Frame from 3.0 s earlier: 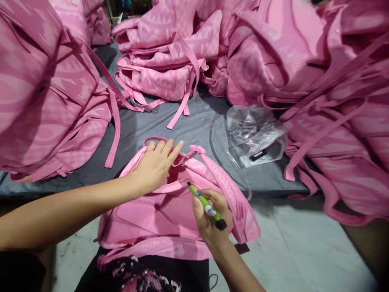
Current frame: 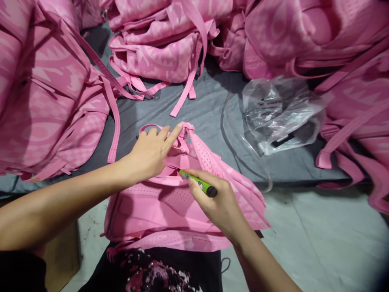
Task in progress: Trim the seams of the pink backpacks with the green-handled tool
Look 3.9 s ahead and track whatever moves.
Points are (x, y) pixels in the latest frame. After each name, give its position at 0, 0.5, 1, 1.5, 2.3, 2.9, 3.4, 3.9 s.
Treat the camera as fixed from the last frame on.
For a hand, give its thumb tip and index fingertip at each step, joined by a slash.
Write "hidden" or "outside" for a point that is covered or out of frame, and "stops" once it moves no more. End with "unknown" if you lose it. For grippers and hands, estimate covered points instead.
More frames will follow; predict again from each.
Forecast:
green-handled trimming tool: (198, 182) (190, 183) (190, 183) (189, 187) (164, 181) (181, 162) (186, 167) (190, 164)
pink patterned backpack: (179, 199) (179, 202) (184, 204) (185, 203) (191, 201) (177, 204) (167, 204) (178, 203)
left hand: (165, 159)/(180, 126) (153, 171)/(182, 133) (144, 161)/(171, 133) (140, 160)/(170, 133) (140, 160)/(158, 123) (139, 159)/(160, 122) (154, 159)/(175, 125) (174, 159)/(189, 127)
right hand: (190, 180)/(182, 173) (183, 180)/(175, 172) (184, 180)/(175, 172) (182, 182)/(173, 173) (159, 181)/(151, 170) (179, 165)/(181, 161) (185, 167)/(189, 167) (189, 165)/(190, 166)

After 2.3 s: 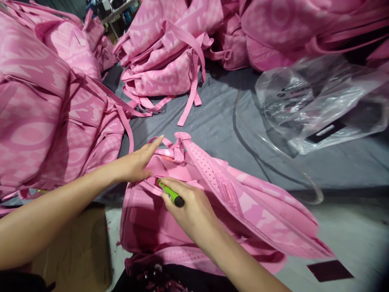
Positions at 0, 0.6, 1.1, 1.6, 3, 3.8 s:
green-handled trimming tool: (170, 193) (187, 172) (196, 177) (201, 174) (204, 194) (194, 193)
pink patterned backpack: (204, 215) (185, 218) (178, 217) (190, 217) (188, 215) (194, 219)
left hand: (149, 172)/(162, 137) (147, 172)/(163, 136) (161, 171)/(176, 137) (182, 169)/(192, 137) (179, 169)/(187, 138) (166, 173)/(180, 142)
right hand: (165, 192)/(157, 182) (185, 176)/(187, 171) (194, 177)/(200, 177) (199, 175)/(201, 176) (206, 190)/(192, 183) (201, 193)/(180, 180)

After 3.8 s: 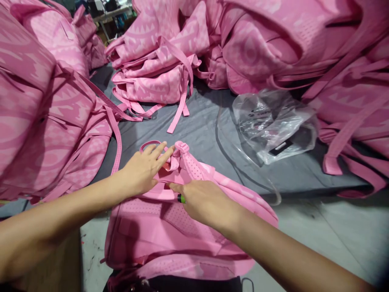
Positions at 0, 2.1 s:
green-handled trimming tool: (182, 198) (357, 138)
pink patterned backpack: (182, 223) (174, 224)
left hand: (156, 178)/(172, 148) (158, 173)/(164, 150)
right hand: (190, 198)/(170, 185) (336, 133)/(332, 132)

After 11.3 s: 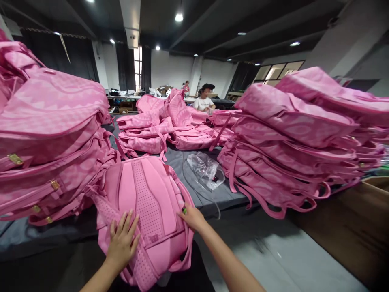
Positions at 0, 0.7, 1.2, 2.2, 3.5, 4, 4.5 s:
green-handled trimming tool: (184, 211) (180, 227) (181, 229) (194, 203) (178, 199) stops
pink patterned backpack: (146, 215) (143, 221) (142, 219) (141, 209) (135, 200) (137, 196) (138, 198)
left hand: (134, 232)/(139, 217) (166, 193)/(159, 188) (171, 199)/(163, 190) (163, 199)/(160, 192) (160, 196)/(160, 196) stops
right hand: (180, 211)/(183, 209) (177, 225)/(179, 226) (179, 228)/(180, 228) (184, 197)/(182, 198) (167, 192)/(168, 198) stops

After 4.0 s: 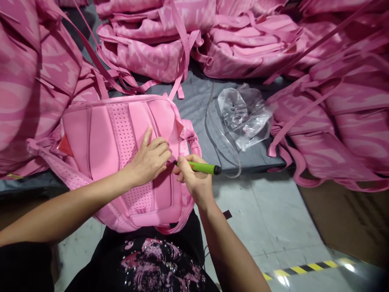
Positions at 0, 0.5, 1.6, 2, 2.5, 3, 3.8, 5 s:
green-handled trimming tool: (198, 167) (196, 167) (220, 194) (211, 217) (225, 197) (199, 148) (236, 185) (205, 167)
pink patterned backpack: (128, 158) (130, 161) (168, 213) (181, 215) (185, 206) (181, 194) (182, 187) (176, 187)
left hand: (164, 158)/(166, 159) (164, 158)/(166, 157) (191, 170)/(190, 171) (185, 146)/(200, 128) (183, 161)/(217, 127) (181, 148)/(202, 115) (187, 150)/(206, 110) (186, 144)/(200, 111)
right hand: (177, 154)/(177, 163) (177, 155)/(178, 162) (202, 173)/(203, 155) (195, 192)/(195, 183) (210, 186)/(207, 164) (202, 149)/(198, 135) (214, 168)/(222, 160) (194, 165)/(192, 161)

